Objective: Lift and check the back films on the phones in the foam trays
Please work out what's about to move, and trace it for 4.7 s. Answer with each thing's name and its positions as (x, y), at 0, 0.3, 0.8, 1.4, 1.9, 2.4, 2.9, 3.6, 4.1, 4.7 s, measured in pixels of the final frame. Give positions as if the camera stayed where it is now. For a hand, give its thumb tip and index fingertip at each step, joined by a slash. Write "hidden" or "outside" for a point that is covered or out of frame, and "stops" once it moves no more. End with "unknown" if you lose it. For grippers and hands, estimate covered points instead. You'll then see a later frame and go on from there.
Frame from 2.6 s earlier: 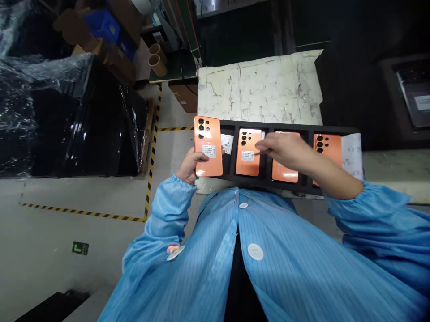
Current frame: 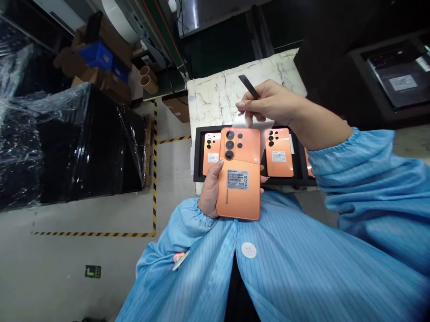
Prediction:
orange phone with white label: (240, 174) (236, 169) (238, 161) hidden (248, 162) (247, 160) (245, 161) (277, 153) (273, 151) (269, 148)
flat dark metal tweezers: (251, 89) (250, 93) (253, 91) (257, 88) (260, 103) (260, 103) (258, 103) hidden hidden hidden
left hand: (222, 158)/(257, 163) (216, 154)/(256, 162) (213, 152)/(256, 162) (244, 172)/(243, 170) (239, 176)/(230, 148) (240, 176)/(230, 146) (240, 178)/(229, 147) (241, 158)/(238, 143) unknown

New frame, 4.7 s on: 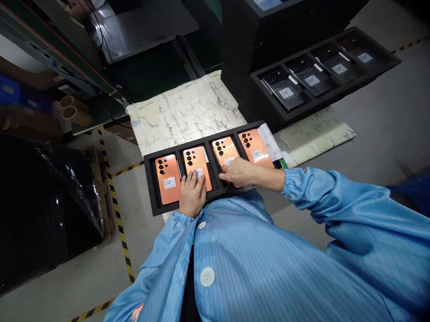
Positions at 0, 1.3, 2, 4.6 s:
orange phone with white label: (197, 169) hidden hidden (180, 156)
orange phone with white label: (228, 157) (205, 169) (197, 195) (227, 160)
flat dark metal tweezers: hidden (217, 195) (191, 112) (281, 146)
left hand: (204, 186)/(204, 176) (184, 151)/(215, 148) (171, 176)/(211, 175) (232, 175)/(230, 165)
right hand: (231, 178)/(226, 177) (204, 182)/(206, 184) (178, 131)/(189, 134) (261, 153)/(264, 152)

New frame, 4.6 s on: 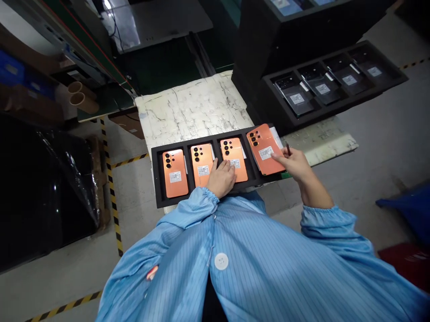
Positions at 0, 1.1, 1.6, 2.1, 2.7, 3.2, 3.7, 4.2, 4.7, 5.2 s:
orange phone with white label: (265, 149) (185, 165) (203, 186) (206, 196) (209, 199) (218, 166) (263, 156) (251, 156) (259, 153) (269, 157)
flat dark metal tweezers: (288, 150) (215, 228) (205, 170) (197, 119) (197, 122) (333, 127) (309, 178) (303, 177) (294, 177) (291, 178)
left hand: (238, 176)/(236, 166) (160, 146)/(199, 141) (167, 162)/(217, 162) (179, 170)/(220, 175) (214, 203)/(221, 180) (211, 157)/(221, 155) (262, 156)/(258, 147) (246, 155)/(245, 150) (255, 153)/(259, 148) (265, 160)/(263, 149)
right hand: (268, 156)/(271, 156) (197, 202)/(199, 201) (190, 133)/(198, 136) (186, 142)/(196, 140) (187, 146)/(197, 144) (295, 140)/(276, 155) (297, 175)/(295, 180) (292, 171)/(284, 172) (286, 175)/(282, 172) (283, 176)/(281, 169)

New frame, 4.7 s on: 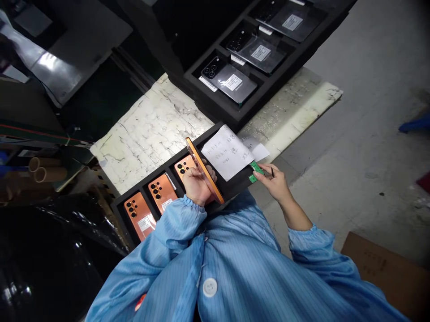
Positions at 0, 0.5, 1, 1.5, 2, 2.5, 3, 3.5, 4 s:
orange phone with white label: (140, 216) (140, 216) (140, 216) (140, 216) (107, 224) (95, 166) (108, 169) stops
orange phone with white label: (165, 196) (165, 196) (165, 196) (165, 196) (129, 203) (113, 147) (123, 153) stops
orange phone with white label: (185, 171) (185, 171) (185, 171) (185, 171) (154, 179) (132, 128) (138, 136) stops
orange phone with white label: (205, 170) (222, 166) (227, 160) (227, 167) (182, 155) (151, 109) (154, 119) stops
black four-slot foam tray with green tape: (178, 185) (178, 185) (178, 185) (181, 198) (144, 192) (126, 136) (134, 143) stops
flat dark metal tweezers: (266, 170) (263, 173) hidden hidden hidden hidden (192, 119) (185, 190) (177, 190)
black four-slot foam tray: hidden hidden hidden hidden (198, 188) (198, 188) (198, 188) (192, 180) (187, 184)
left hand: (200, 173)/(203, 165) (216, 173)/(213, 160) (221, 177)/(208, 154) (179, 227)/(184, 227) (142, 228)/(139, 225) (119, 160)/(123, 156) (110, 202)/(102, 199) (150, 237)/(148, 234) (149, 242)/(150, 238)
right hand: (254, 173)/(254, 166) (252, 175)/(252, 163) (250, 175)/(252, 163) (253, 187)/(257, 170) (213, 163)/(213, 149) (165, 103)/(170, 106) (185, 127)/(189, 128) (180, 200)/(182, 192) (168, 204)/(176, 196)

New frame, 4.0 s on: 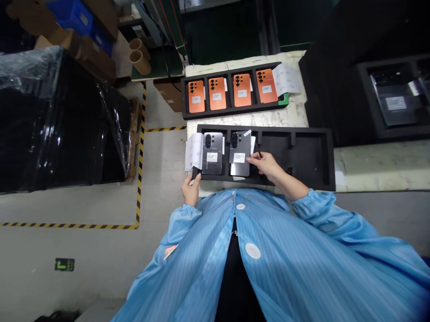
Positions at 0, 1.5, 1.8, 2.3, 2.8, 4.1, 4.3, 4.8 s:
flat dark metal tweezers: (259, 156) (294, 236) (290, 218) (302, 246) (316, 280) (269, 197) (261, 174) (244, 174)
dark blue phone with white label: (240, 154) (230, 166) (223, 163) (234, 171) (225, 162) (175, 129) (194, 149) (222, 177)
left hand: (199, 176)/(196, 173) (199, 161)/(247, 165) (189, 160)/(240, 161) (202, 163)/(254, 174) (193, 158)/(249, 169) (197, 160)/(204, 125) (216, 182)/(221, 150) (230, 212)/(244, 177)
right hand: (244, 160)/(250, 160) (249, 194)/(239, 192) (251, 189)/(244, 173) (241, 130)/(239, 131) (267, 247)/(260, 252) (257, 180)/(252, 174) (264, 176)/(261, 174) (253, 177)/(260, 186)

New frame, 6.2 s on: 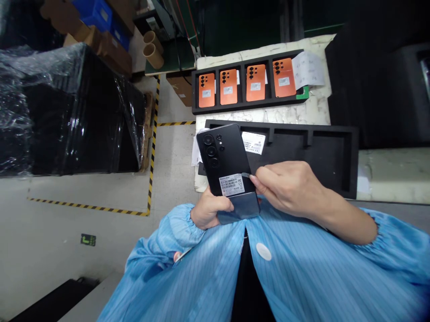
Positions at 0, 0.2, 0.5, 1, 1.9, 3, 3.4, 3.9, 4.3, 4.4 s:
flat dark metal tweezers: (247, 175) (246, 178) (253, 171) (240, 173) (233, 186) (248, 173) (257, 162) (257, 155) (261, 156) (263, 156)
dark blue phone with white label: (228, 174) (227, 173) (227, 172) (218, 164) (222, 164) (229, 168) (230, 168) (232, 169) stops
left hand: (237, 210)/(247, 174) (236, 207)/(244, 172) (238, 207)/(249, 177) (237, 200)/(235, 176) (241, 195)/(234, 177) (238, 202)/(237, 174) (239, 202)/(237, 171) (241, 203)/(238, 174) (238, 202)/(239, 166) (238, 203)/(239, 166)
right hand: (254, 180)/(268, 188) (261, 181)/(267, 186) (263, 173)/(252, 166) (241, 171)/(234, 166) (241, 170)/(240, 176) (227, 183)/(235, 165) (237, 168)/(241, 140) (236, 163)/(233, 154) (241, 168)/(235, 159) (242, 166)/(238, 163)

